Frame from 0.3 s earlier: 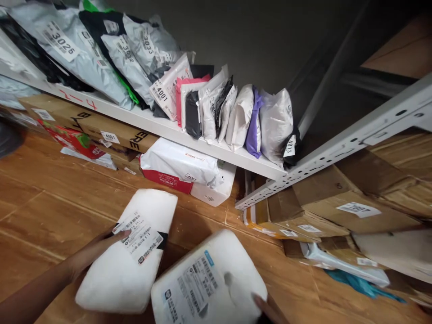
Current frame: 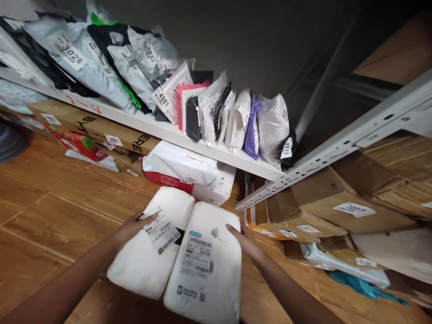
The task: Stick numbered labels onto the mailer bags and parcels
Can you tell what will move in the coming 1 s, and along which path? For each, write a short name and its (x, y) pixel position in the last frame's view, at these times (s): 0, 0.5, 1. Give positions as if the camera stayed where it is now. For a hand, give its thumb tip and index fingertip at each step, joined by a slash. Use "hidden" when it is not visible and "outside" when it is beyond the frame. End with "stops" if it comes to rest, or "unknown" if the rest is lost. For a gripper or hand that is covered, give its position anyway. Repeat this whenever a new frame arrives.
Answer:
white foam box with blue-marked shipping label: (205, 263) (209, 253) (214, 244)
left hand: (160, 213)/(158, 211) (158, 302)/(165, 254) (189, 279)/(189, 241)

